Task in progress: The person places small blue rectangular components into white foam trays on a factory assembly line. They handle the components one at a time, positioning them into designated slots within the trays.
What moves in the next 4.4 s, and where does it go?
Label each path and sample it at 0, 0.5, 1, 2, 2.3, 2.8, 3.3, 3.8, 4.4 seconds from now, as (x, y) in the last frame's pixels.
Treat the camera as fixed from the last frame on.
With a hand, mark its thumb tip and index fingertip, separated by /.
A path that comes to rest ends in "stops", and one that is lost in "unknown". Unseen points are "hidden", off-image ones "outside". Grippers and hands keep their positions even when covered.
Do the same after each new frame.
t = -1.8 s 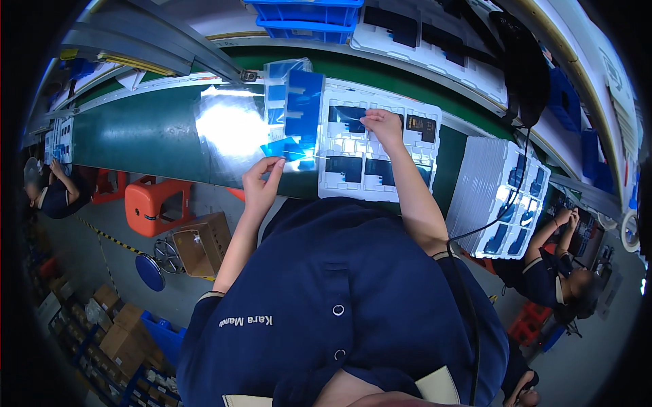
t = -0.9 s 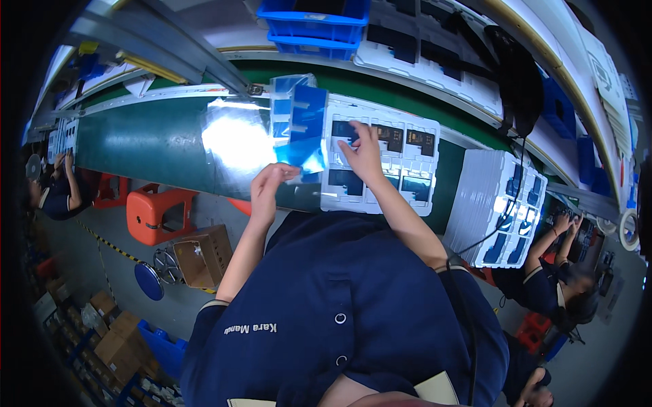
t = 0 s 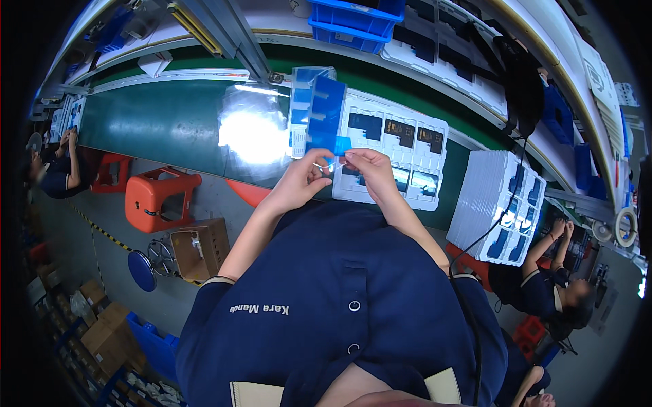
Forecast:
small blue film piece: (337, 146) (393, 138) (406, 127) (397, 132) stops
small blue film piece: hidden hidden hidden hidden hidden hidden (324, 89) (362, 113) (393, 168)
clear backing sheet: (328, 163) (250, 131) hidden hidden hidden hidden hidden hidden hidden
clear sheet with blue film: hidden hidden hidden hidden hidden (321, 127) (316, 121) (358, 145) (381, 166)
left hand: (327, 184)/(331, 164) (245, 128)/(243, 122) (375, 165)/(377, 133) (375, 167)/(384, 129) (376, 165)/(385, 128) (308, 138)/(299, 140) (298, 129)/(295, 128) (343, 153)/(339, 136) (377, 174)/(372, 182)
right hand: (352, 154)/(349, 148) (396, 159)/(398, 149) (417, 138)/(421, 132) (404, 138)/(408, 134) (403, 140)/(409, 132) (393, 175)/(401, 161) (362, 180)/(363, 170) (368, 175)/(374, 150) (403, 174)/(401, 171)

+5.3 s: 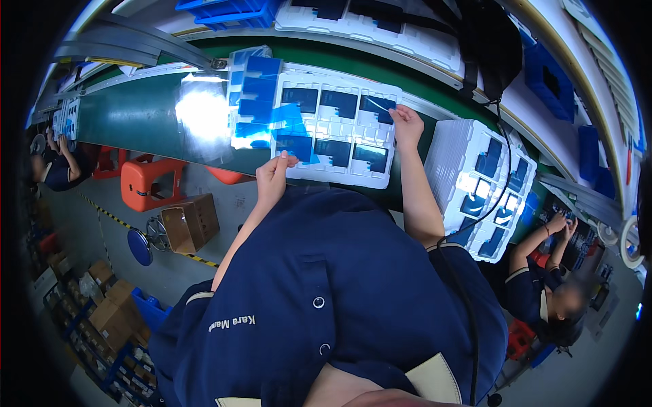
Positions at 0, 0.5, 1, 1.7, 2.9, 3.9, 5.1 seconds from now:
white six-slot tray: (334, 128) (334, 128) (334, 128) (335, 128) (343, 136) (390, 184) (474, 212)
small blue film piece: (300, 99) (300, 99) (300, 99) (299, 99) (303, 89) (391, 122) (510, 191)
small blue film piece: (338, 103) (338, 103) (338, 103) (338, 103) (353, 102) (421, 170) (493, 225)
small blue film piece: (379, 106) (377, 107) (376, 107) (378, 108) (402, 119) (441, 210) (478, 253)
clear sheet with blue film: (291, 132) (294, 131) (294, 134) (254, 135) (256, 124) (323, 118) (379, 116)
left hand: (285, 153)/(294, 159) (285, 152)/(295, 160) (283, 155)/(294, 162) (291, 160)/(263, 140) (265, 166)/(256, 131) (304, 153)/(327, 125) (350, 140)/(360, 116)
right hand: (391, 111)/(396, 107) (389, 111)/(394, 106) (389, 110)/(394, 106) (387, 130)/(400, 123) (408, 155)/(409, 147) (417, 228)/(420, 218) (455, 258)/(458, 254)

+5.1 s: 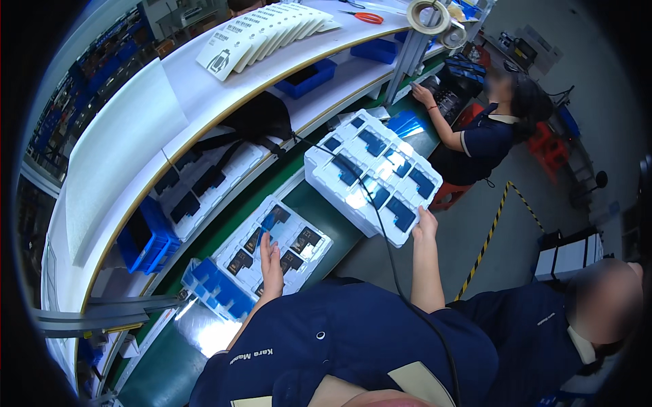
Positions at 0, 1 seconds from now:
white six-slot tray: (385, 177) (374, 161)
small blue film piece: (371, 141) (362, 127)
small blue film piece: (398, 163) (387, 146)
small blue film piece: (422, 183) (411, 166)
clear sheet with blue film: (271, 221) (279, 237)
left hand: (276, 247)/(266, 233) (276, 253)/(279, 249)
right hand: (419, 206)/(417, 202) (405, 207)/(398, 207)

